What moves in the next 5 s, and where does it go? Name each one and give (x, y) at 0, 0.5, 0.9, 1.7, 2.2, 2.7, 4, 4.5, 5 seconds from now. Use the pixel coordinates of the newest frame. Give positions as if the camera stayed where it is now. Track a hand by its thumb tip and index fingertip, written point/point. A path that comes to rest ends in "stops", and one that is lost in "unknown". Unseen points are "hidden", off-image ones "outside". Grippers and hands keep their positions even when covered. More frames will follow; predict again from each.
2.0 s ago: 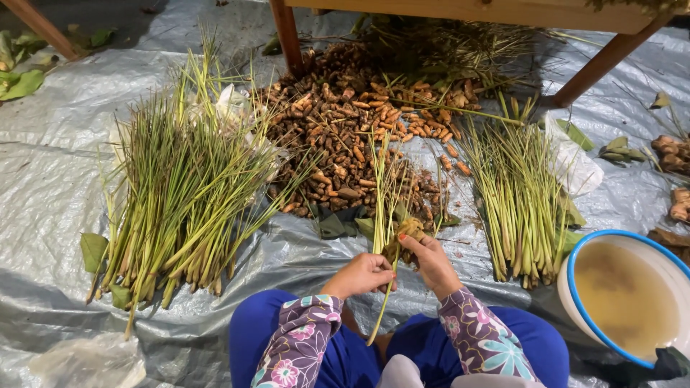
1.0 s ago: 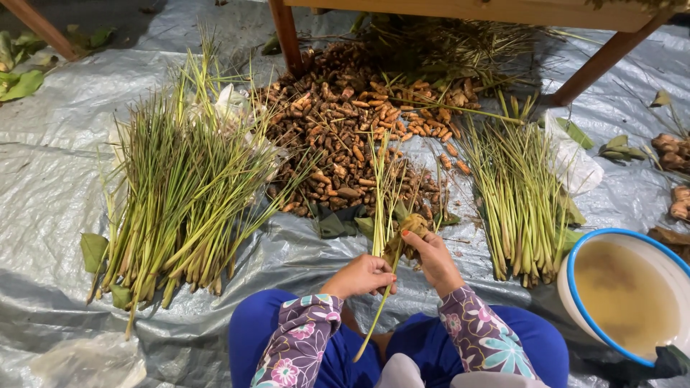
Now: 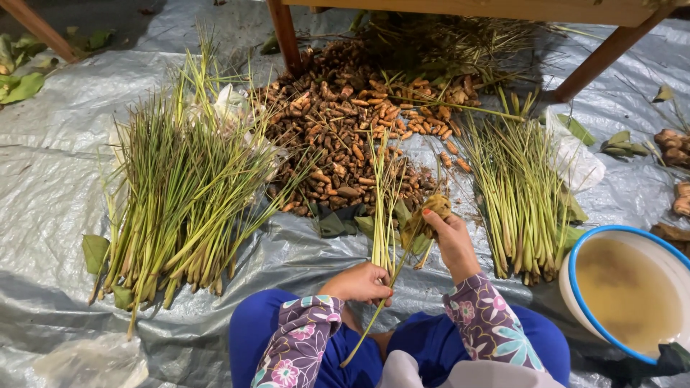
brown wiping cloth: (431, 212) (450, 204) (498, 204) (525, 231) (506, 251) (532, 232) (516, 258) (461, 278) (417, 265)
thin lemongrass stalk: (395, 275) (395, 277) (377, 258) (380, 217) hidden hidden hidden hidden hidden
thick lemongrass stalk with forked leaves: hidden hidden hidden hidden hidden hidden (520, 197) (492, 185) (412, 174)
left hand: (391, 294)/(389, 294) (385, 297)/(382, 300) (383, 259)/(379, 261) (385, 223)/(382, 225) (391, 233)/(385, 221) (394, 269)/(399, 263) (400, 273)/(405, 266) (401, 273)/(411, 272) (405, 268)/(405, 259)
right hand: (424, 211)/(425, 211) (446, 203)/(447, 200) (504, 199)/(507, 195) (526, 217)/(520, 222) (492, 250)/(500, 257) (525, 237)/(525, 242) (518, 237)/(518, 242) (459, 264)/(458, 264) (412, 255)/(403, 269)

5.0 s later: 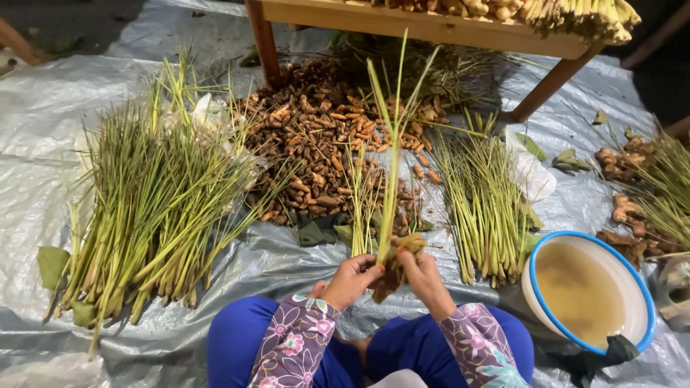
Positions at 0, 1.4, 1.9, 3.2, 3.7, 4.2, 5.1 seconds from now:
brown wiping cloth: (398, 262) (372, 259) (380, 254) (387, 253) (391, 253) (380, 257) (396, 253)
thick lemongrass stalk with forked leaves: (392, 178) (410, 170) (414, 182) (415, 189) (415, 197) (403, 206) (416, 218)
left hand: (386, 267)/(386, 259) (381, 276)/(379, 262) (385, 278)/(386, 275) (388, 283)/(388, 276) (391, 290)/(390, 285) (386, 278)/(388, 275) (388, 294)/(388, 290)
right hand: (393, 252)/(385, 266) (378, 253)/(375, 244) (385, 243)/(383, 240) (395, 237)/(392, 239) (399, 236)/(395, 237) (388, 242)/(387, 248) (405, 234)/(402, 234)

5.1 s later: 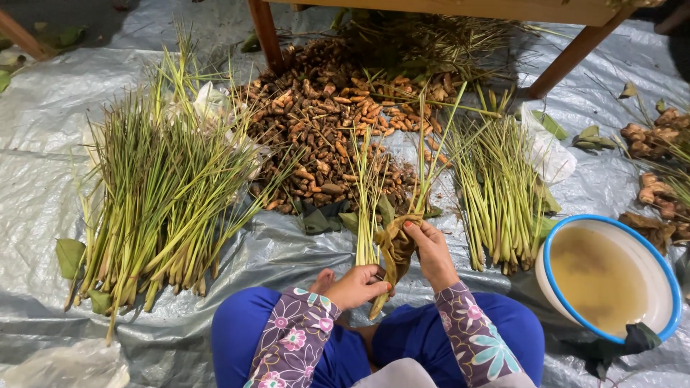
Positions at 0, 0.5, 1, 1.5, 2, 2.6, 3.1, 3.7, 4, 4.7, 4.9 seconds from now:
brown wiping cloth: (398, 244) (391, 248) (383, 252) (388, 249) (388, 247) (396, 245) (398, 243) (404, 241) (404, 242) (408, 235) (395, 222)
thick lemongrass stalk with forked leaves: (418, 207) (410, 215) (400, 218) (406, 216) (398, 211) (407, 221) (412, 223) (413, 224) (414, 224) (410, 226) (394, 224)
left hand: (390, 285)/(390, 280) (383, 276)/(387, 277) (390, 278)/(395, 278) (393, 277)/(392, 278) (390, 269)/(389, 271) (395, 282)/(393, 280) (391, 286)/(392, 281) (386, 284)/(387, 281) (387, 284)/(390, 281) (388, 284)/(390, 283) (384, 274)/(385, 273)
right hand: (406, 223)/(404, 224) (400, 229)/(397, 228) (389, 234)/(387, 233) (396, 227)/(391, 229) (399, 226)/(393, 227) (409, 221)/(405, 219) (418, 219)/(414, 215) (422, 226)/(418, 220) (425, 226)/(417, 223) (434, 216)/(421, 213) (395, 235)/(395, 225)

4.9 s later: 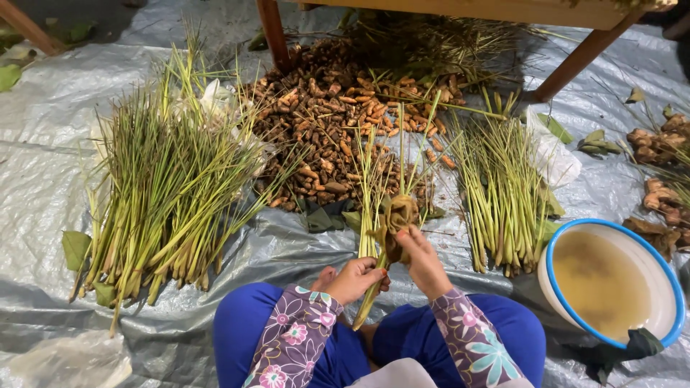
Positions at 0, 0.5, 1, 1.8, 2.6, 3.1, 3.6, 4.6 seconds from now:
brown wiping cloth: (398, 221) (410, 220) (393, 229) (412, 229) (443, 215) (379, 250) (402, 238) (388, 248)
thick lemongrass stalk with forked leaves: (397, 223) (411, 228) (395, 233) (413, 234) (371, 222) (367, 216) (413, 214) (406, 196)
left hand: (386, 272)/(387, 271) (390, 281)/(390, 280) (388, 267)/(386, 273) (389, 268)/(388, 284) (359, 241)/(375, 243) (367, 244)/(369, 240) (390, 268)/(388, 262) (392, 271)/(393, 273)
right hand: (397, 234)/(398, 223) (408, 226)/(406, 223) (388, 237)/(389, 230) (417, 219)/(416, 218) (468, 212)/(455, 201) (382, 252)/(367, 249) (399, 227)/(392, 226) (389, 246)/(385, 244)

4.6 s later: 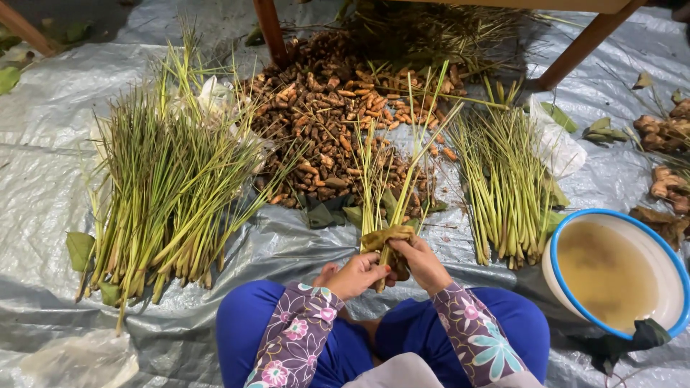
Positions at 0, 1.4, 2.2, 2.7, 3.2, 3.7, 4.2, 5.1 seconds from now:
brown wiping cloth: (389, 244) (383, 255) (400, 236) (395, 237) (386, 242) (386, 246) (403, 231) (392, 228)
thick lemongrass stalk with forked leaves: (406, 191) (396, 180) (419, 185) (417, 182) (414, 182) (421, 182) (441, 181) (404, 185)
left hand: (394, 268)/(394, 269) (388, 265)/(387, 260) (395, 285)/(395, 282) (389, 261)/(391, 256) (376, 253)/(377, 248) (372, 254)/(374, 254) (377, 257)/(376, 258) (368, 252)/(368, 254)
right hand: (390, 242)/(386, 240) (374, 255)/(373, 264) (400, 233)/(399, 229) (393, 236)/(393, 231) (383, 244)/(378, 246) (375, 252)/(373, 243) (405, 228)/(407, 220) (380, 245)/(381, 225)

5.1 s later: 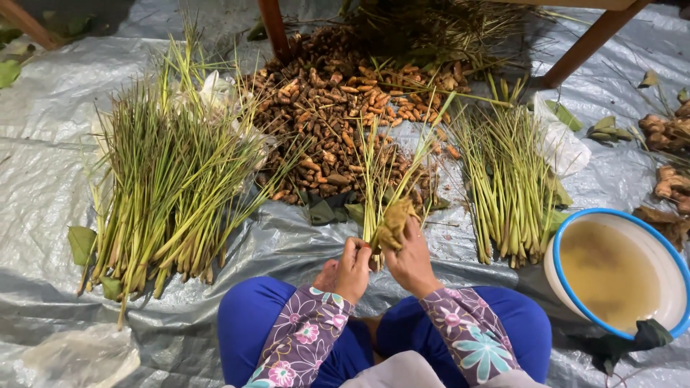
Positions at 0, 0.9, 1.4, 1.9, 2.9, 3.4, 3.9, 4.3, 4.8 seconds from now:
brown wiping cloth: (395, 224) (402, 226) (387, 245) (386, 241) (388, 239) (396, 236) (406, 228) (388, 237) (398, 234)
thick lemongrass stalk with forked leaves: (408, 181) (403, 183) (384, 177) (392, 178) (409, 178) (419, 181) (433, 184) (402, 177) (431, 180)
left hand: (370, 248)/(371, 250) (353, 235)/(367, 236) (360, 245)/(364, 232) (371, 243)/(373, 228) (380, 249)/(380, 234) (394, 261)/(393, 245) (403, 277)/(405, 271) (389, 257)/(390, 253) (395, 271)/(398, 265)
right hand: (383, 241)/(384, 221) (391, 228)/(386, 223) (390, 260)/(376, 243) (369, 238)/(376, 253) (377, 236)/(376, 238) (394, 223)/(395, 223) (409, 213)/(409, 222) (385, 239)/(386, 238) (398, 228)/(401, 226)

